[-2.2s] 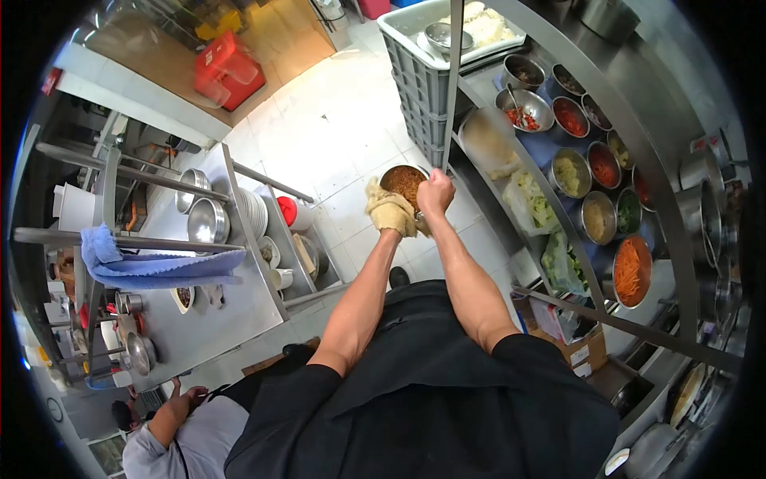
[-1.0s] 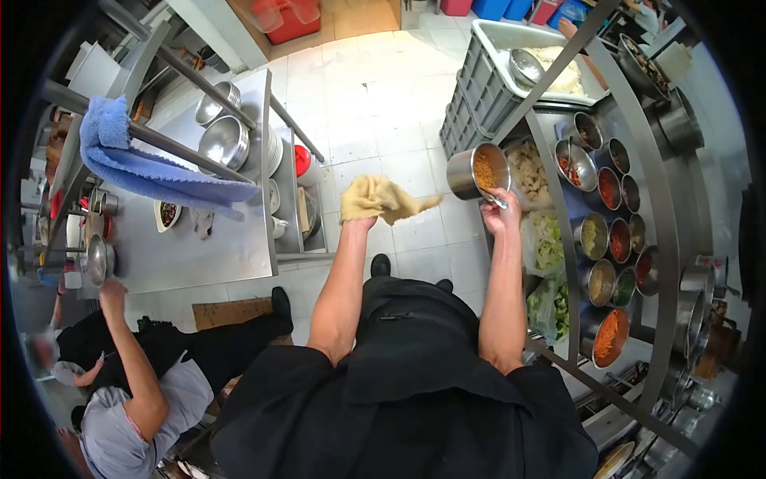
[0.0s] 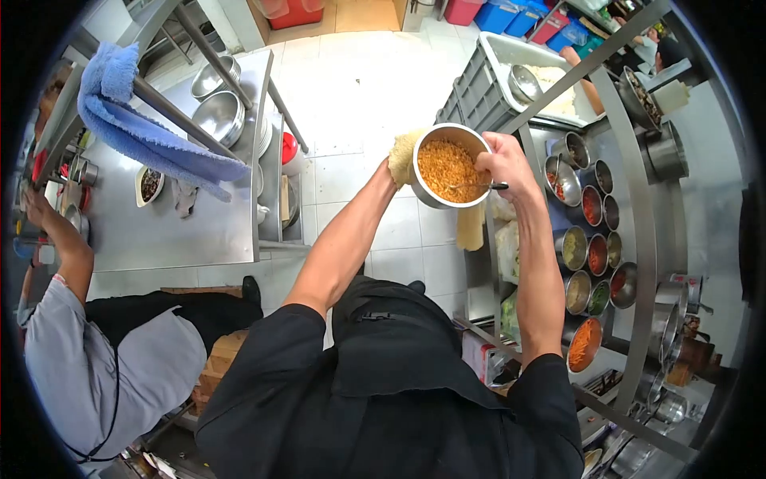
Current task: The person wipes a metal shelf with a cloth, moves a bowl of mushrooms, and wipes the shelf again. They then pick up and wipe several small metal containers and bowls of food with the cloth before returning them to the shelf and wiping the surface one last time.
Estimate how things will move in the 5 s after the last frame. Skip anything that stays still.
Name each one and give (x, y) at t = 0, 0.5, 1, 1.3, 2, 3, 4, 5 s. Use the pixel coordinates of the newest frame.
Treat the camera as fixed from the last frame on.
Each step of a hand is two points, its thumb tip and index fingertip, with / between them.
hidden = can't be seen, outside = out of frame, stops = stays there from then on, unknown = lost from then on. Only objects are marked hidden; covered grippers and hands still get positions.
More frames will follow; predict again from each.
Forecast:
yellow cloth: (405, 158) (418, 194) (402, 172) (425, 150) (400, 228) (360, 235) (601, 211) (661, 258)
steel pot of orange-brown seasoning: (452, 166) (467, 155) (501, 136) (463, 156) (702, 196) (648, 140) stops
steel pot of pale seasoning: hidden hidden hidden hidden hidden (667, 302) (666, 293) (701, 306)
left hand: (433, 136)/(449, 134) (437, 151)/(452, 151) (422, 156)/(424, 155) (442, 134)/(444, 129) (401, 228)/(394, 226) (354, 241)/(352, 238) (599, 227)/(609, 221) (653, 278)/(659, 281)
right hand: (482, 165)/(479, 161) (497, 151)/(486, 141) (522, 149)/(523, 148) (482, 170)/(480, 163) (708, 217)/(709, 215) (486, 306)/(487, 292) (679, 320)/(674, 331) (718, 336)/(712, 336)

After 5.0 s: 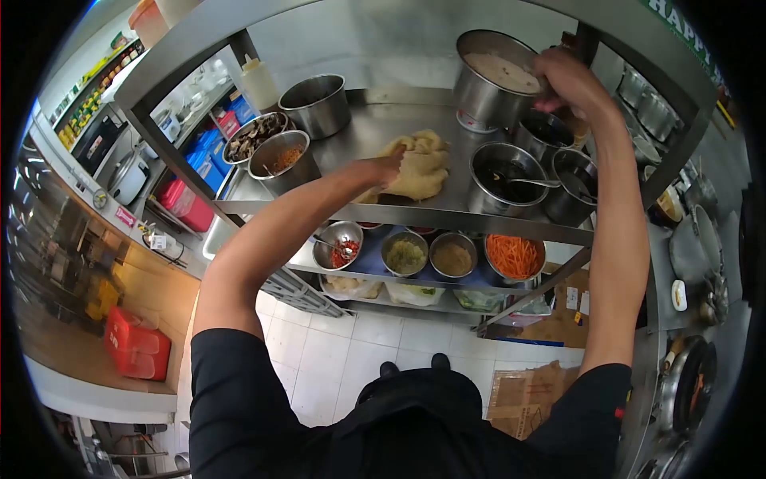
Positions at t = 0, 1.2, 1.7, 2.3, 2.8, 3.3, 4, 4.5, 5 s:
yellow cloth: (416, 166) (434, 177) (433, 196) (337, 187) (238, 289) (288, 348) (320, 242) (491, 248) (395, 117)
steel pot of pale seasoning: (496, 80) (552, 328) (537, 347) (521, 351) (521, 333) (522, 336) (522, 378) (555, 355) (528, 355)
left hand: (437, 188)/(446, 168) (440, 188)/(450, 176) (432, 201)/(442, 198) (335, 201)/(342, 190) (253, 282)/(257, 278) (258, 351)/(268, 348) (287, 213)/(311, 213) (480, 232)/(475, 227) (391, 55)/(393, 55)
right hand: (534, 66)/(533, 74) (582, 327)/(582, 331) (565, 345)/(567, 353) (549, 348)/(555, 356) (548, 325)/(555, 328) (540, 333)/(540, 337) (545, 380)/(545, 383) (578, 357)/(580, 360) (554, 356)/(556, 359)

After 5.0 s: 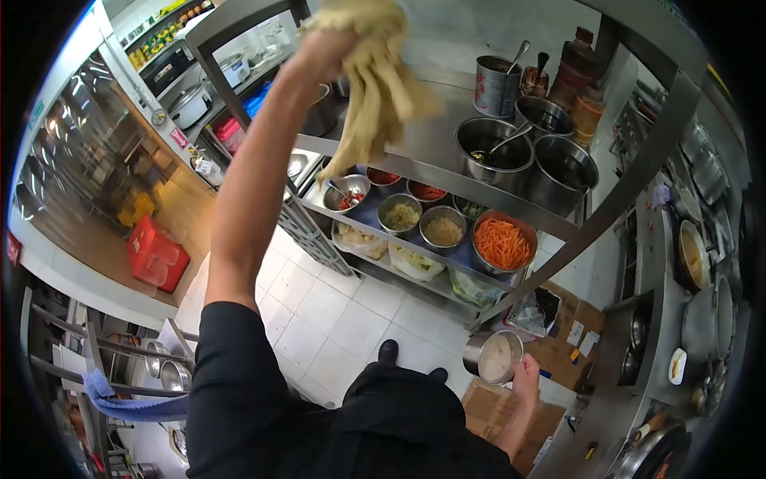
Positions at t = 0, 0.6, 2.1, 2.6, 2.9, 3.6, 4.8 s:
yellow cloth: (373, 74) (405, 111) (392, 146) (392, 109) (441, 111) (392, 143) (461, 257)
steel pot of pale seasoning: (493, 357) (502, 375) (505, 390) (508, 374) (505, 381) (499, 368) (507, 370)
left hand: (370, 27)/(378, 28) (410, 115)/(411, 110) (405, 161)/(394, 153) (391, 115)/(389, 105) (452, 120)/(451, 103) (405, 155)/(399, 150) (440, 273)/(441, 238)
right hand: (515, 366)/(516, 369) (518, 392)/(514, 390) (521, 407)/(518, 407) (523, 389)/(524, 396) (520, 399)/(520, 403) (520, 381)/(522, 387) (529, 375)/(531, 378)

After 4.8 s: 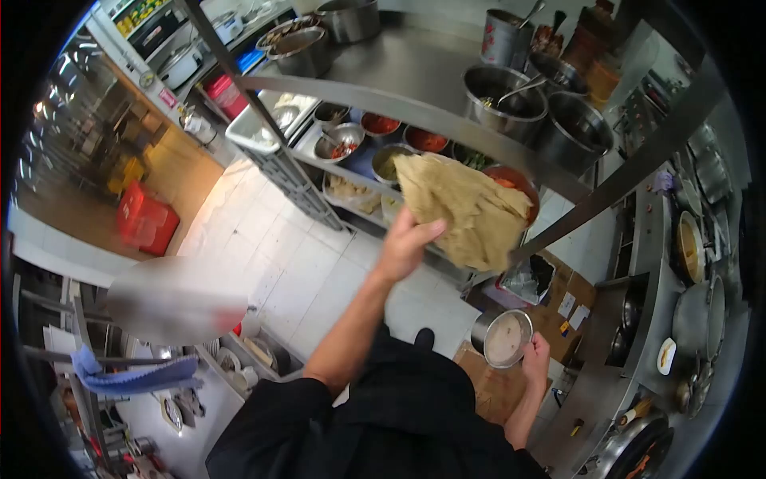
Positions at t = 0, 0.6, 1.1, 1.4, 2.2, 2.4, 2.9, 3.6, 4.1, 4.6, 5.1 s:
yellow cloth: (464, 210) (245, 263) (275, 278) (324, 307) (350, 296) (354, 294) (345, 285) (327, 277) (274, 233) (285, 188) (308, 215)
steel pot of pale seasoning: (503, 338) (461, 313) (430, 314) (431, 313) (430, 248) (422, 241) (386, 288) (374, 238) (334, 184) (311, 216) (361, 10)
left hand: (441, 226)/(442, 188) (208, 261)/(215, 235) (268, 271)/(275, 260) (302, 286)/(317, 278) (358, 295)/(367, 287) (372, 310)/(368, 297) (359, 275)/(357, 257) (329, 263)/(335, 259) (282, 216)/(286, 210) (290, 181)/(307, 175) (324, 217)/(327, 209)
right hand: (524, 344)/(527, 348) (482, 309)/(484, 312) (450, 306)/(457, 309) (451, 307)/(458, 310) (451, 251)/(447, 254) (443, 248)/(440, 251) (400, 275)/(402, 274) (384, 220)/(389, 225) (342, 172)/(341, 179) (303, 180)/(313, 179) outside

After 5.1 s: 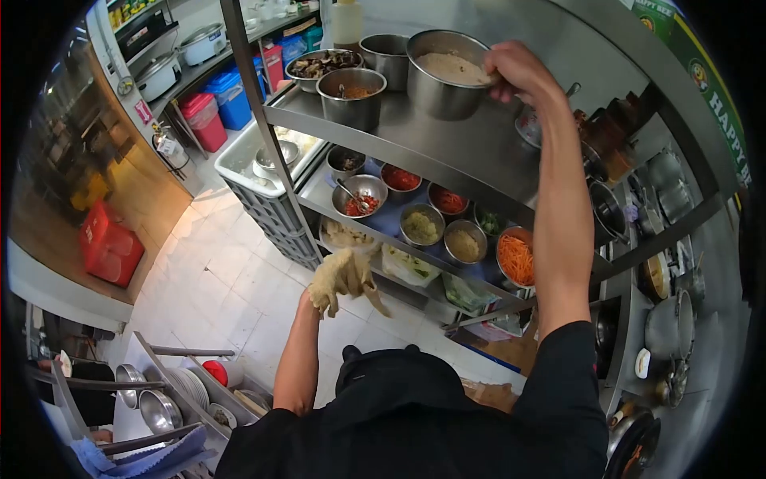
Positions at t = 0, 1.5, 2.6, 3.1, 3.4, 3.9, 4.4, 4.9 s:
yellow cloth: (342, 279) (348, 258) (395, 324) (435, 374) (447, 373) (484, 371) (508, 364) (520, 401)
steel pot of pale seasoning: (450, 74) (394, 87) stops
steel pot of dark sauce with spoon: hidden (539, 168) (525, 299) (493, 368) (495, 373) (515, 382) (535, 383) (558, 390)
left hand: (362, 282)/(362, 272) (369, 266)/(369, 234) (398, 315)/(397, 317) (445, 377)/(451, 360) (453, 385)/(456, 374) (496, 368)/(506, 367) (536, 354)/(545, 359) (607, 244)/(620, 242)
right hand: (485, 65)/(485, 71) (559, 154)/(564, 146) (555, 279)/(562, 272) (516, 361)/(520, 362) (522, 378)/(522, 378) (533, 395)/(531, 393) (563, 386)/(564, 381) (564, 376)/(565, 372)

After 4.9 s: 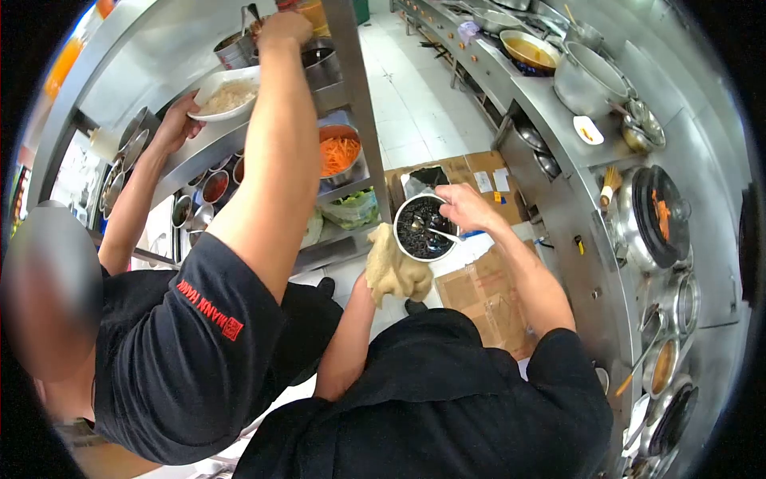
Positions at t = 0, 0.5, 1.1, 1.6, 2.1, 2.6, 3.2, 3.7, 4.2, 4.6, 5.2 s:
yellow cloth: (395, 268) (405, 225) (397, 233) (387, 253) (384, 237) (368, 248) (368, 241) (374, 236) (364, 249) (328, 269) (336, 272)
steel pot of dark sauce with spoon: (426, 228) (433, 249) (424, 232) (404, 233) (404, 246) (390, 245) (388, 258) (393, 252) (374, 228) (377, 218) (386, 226)
left hand: (315, 77)/(330, 61) (418, 222)/(421, 218) (403, 221)/(406, 219) (382, 235)/(385, 233) (379, 223)/(379, 215) (371, 239)/(371, 237) (372, 239)/(372, 235) (374, 231)/(374, 227) (360, 239)/(356, 233) (299, 263)/(321, 244) (325, 264)/(341, 254)
right hand: (445, 207)/(445, 202) (435, 221)/(432, 217) (433, 208)/(435, 210) (426, 225)/(430, 222) (406, 221)/(403, 221) (409, 233)/(414, 230) (392, 232)/(389, 231) (401, 227)/(403, 223) (399, 225)/(403, 224) (391, 229)/(398, 221) (403, 230)/(406, 216)

